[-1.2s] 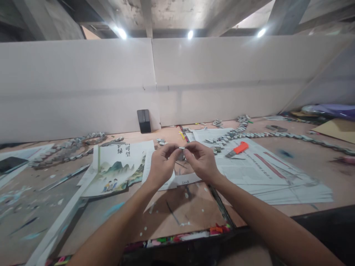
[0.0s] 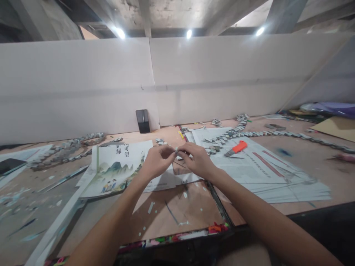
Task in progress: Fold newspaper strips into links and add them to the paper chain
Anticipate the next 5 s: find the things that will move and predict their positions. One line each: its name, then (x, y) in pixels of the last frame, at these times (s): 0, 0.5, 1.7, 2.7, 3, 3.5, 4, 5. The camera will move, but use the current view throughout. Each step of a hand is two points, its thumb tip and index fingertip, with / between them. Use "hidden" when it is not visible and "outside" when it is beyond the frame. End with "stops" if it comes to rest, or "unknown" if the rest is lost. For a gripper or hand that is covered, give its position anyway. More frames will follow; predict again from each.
small folded newspaper link: (176, 151) (177, 152) (176, 153) (156, 130) (157, 129) (156, 123) (155, 123) (158, 119)
zigzag newspaper chain: (221, 140) (221, 140) (221, 140) (210, 149) (189, 159) (186, 154) (185, 153) (183, 154)
left hand: (177, 154)/(177, 156) (175, 151)/(174, 155) (177, 151)/(168, 164) (154, 131)/(157, 136) (154, 130)/(158, 131) (152, 124)/(158, 126) (153, 123)/(156, 129) (159, 125)/(157, 120)
right hand: (180, 153)/(176, 154) (180, 153)/(183, 160) (176, 152)/(181, 164) (161, 146)/(162, 142) (163, 138)/(164, 134) (160, 133)/(159, 129) (160, 123)/(157, 125) (159, 120)/(158, 127)

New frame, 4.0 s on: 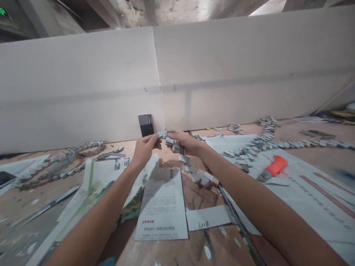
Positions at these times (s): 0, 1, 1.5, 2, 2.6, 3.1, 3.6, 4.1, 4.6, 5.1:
small folded newspaper link: (161, 134) (164, 129) (168, 124) (166, 136) (170, 131) (170, 131) (169, 133) (168, 134) (165, 135) (166, 138)
zigzag newspaper chain: (204, 179) (201, 181) (202, 179) (199, 174) (198, 174) (198, 175) stops
left hand: (159, 134)/(162, 141) (166, 137)/(164, 130) (165, 134)/(165, 136) (159, 131)/(156, 133) (159, 133)/(157, 135) (161, 133)/(158, 136) (161, 133)/(158, 135) (161, 133)/(160, 135) (163, 134)/(159, 136) (165, 135)/(164, 138)
right hand: (167, 135)/(163, 135) (166, 131)/(164, 139) (171, 125)/(170, 136) (165, 139)/(163, 137) (168, 138)/(168, 135) (170, 139)/(169, 136) (169, 137)/(169, 136) (169, 137)/(169, 138) (167, 132)/(172, 140) (172, 139)/(174, 143)

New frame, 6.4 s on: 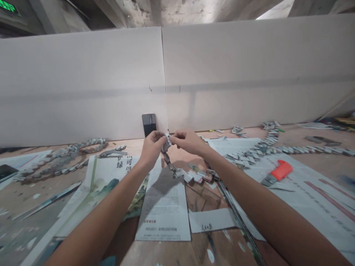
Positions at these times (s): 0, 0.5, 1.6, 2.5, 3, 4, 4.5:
small folded newspaper link: (168, 137) (168, 136) (167, 138) (167, 140) (168, 136) (164, 132) (165, 130)
left hand: (168, 137)/(166, 136) (169, 139)/(166, 137) (166, 141)/(166, 138) (167, 142)/(168, 139) (168, 142)/(169, 136) (164, 134)/(162, 128) (166, 134)/(167, 135)
right hand: (172, 139)/(175, 145) (174, 139)/(176, 144) (172, 139)/(174, 145) (172, 140)/(174, 147) (172, 136)/(171, 142) (169, 132)/(168, 140) (172, 131)/(171, 135)

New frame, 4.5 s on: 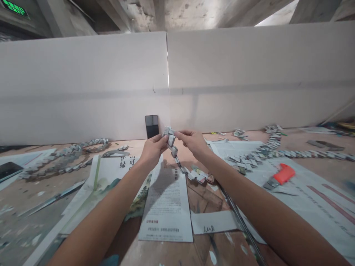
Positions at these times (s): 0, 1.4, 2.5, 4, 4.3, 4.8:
zigzag newspaper chain: (201, 177) (203, 177) (204, 176) (210, 171) (208, 157) (213, 154)
left hand: (169, 136)/(170, 136) (166, 139)/(171, 135) (168, 143)/(172, 139) (149, 128)/(146, 129) (150, 133)/(147, 134) (136, 137)/(133, 137)
right hand: (175, 132)/(175, 136) (164, 148)/(164, 135) (169, 144)/(167, 130) (179, 164)/(175, 159) (188, 154)/(190, 159) (221, 163)/(227, 164)

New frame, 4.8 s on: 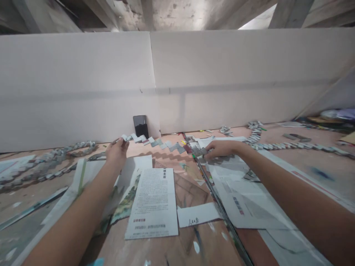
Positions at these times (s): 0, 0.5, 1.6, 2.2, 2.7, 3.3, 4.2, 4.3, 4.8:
zigzag newspaper chain: (197, 151) (218, 150) (218, 149) (235, 150) stops
newspaper piece with text and headline: (154, 202) (154, 202) (154, 202) (170, 169) (176, 165) (192, 156) (173, 170) (171, 176) (173, 173)
pale newspaper piece: hidden hidden hidden hidden hidden (144, 175) (124, 212) stops
left hand: (124, 138)/(120, 138) (134, 136)/(132, 136) (159, 164)/(160, 154) (162, 151)/(163, 152) (170, 155)/(167, 153) (144, 155)/(140, 145) (163, 161)/(165, 158) (159, 160)/(162, 156) (169, 169)/(171, 166)
right hand: (207, 159)/(213, 160) (256, 150)/(253, 149) (214, 150)/(212, 145) (179, 153)/(177, 154) (187, 153)/(186, 154) (201, 148)/(199, 149) (186, 173)/(187, 169) (188, 175)/(184, 170) (187, 173)/(192, 177)

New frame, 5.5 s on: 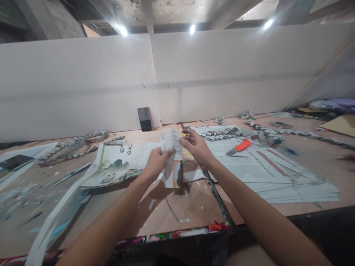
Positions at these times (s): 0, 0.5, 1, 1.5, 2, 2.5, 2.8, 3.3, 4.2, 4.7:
newspaper piece with text and headline: (173, 157) (179, 153) (182, 153) (182, 157) (179, 159) (176, 157) (181, 156) (176, 160) (179, 165) (180, 169)
left hand: (174, 148)/(174, 152) (181, 157)/(180, 159) (183, 160)/(183, 165) (181, 153)/(179, 155) (178, 150)/(181, 147) (172, 147)/(176, 151) (187, 161)/(186, 156) (183, 165)/(184, 159) (185, 170)/(190, 176) (188, 174)/(190, 174)
right hand: (180, 140)/(180, 134) (184, 136)/(181, 135) (184, 136)/(184, 134) (179, 141)/(178, 140) (176, 142)/(175, 142) (179, 139)/(177, 141) (183, 136)/(182, 135) (178, 141)/(177, 137) (175, 146)/(175, 146) (176, 142)/(179, 141)

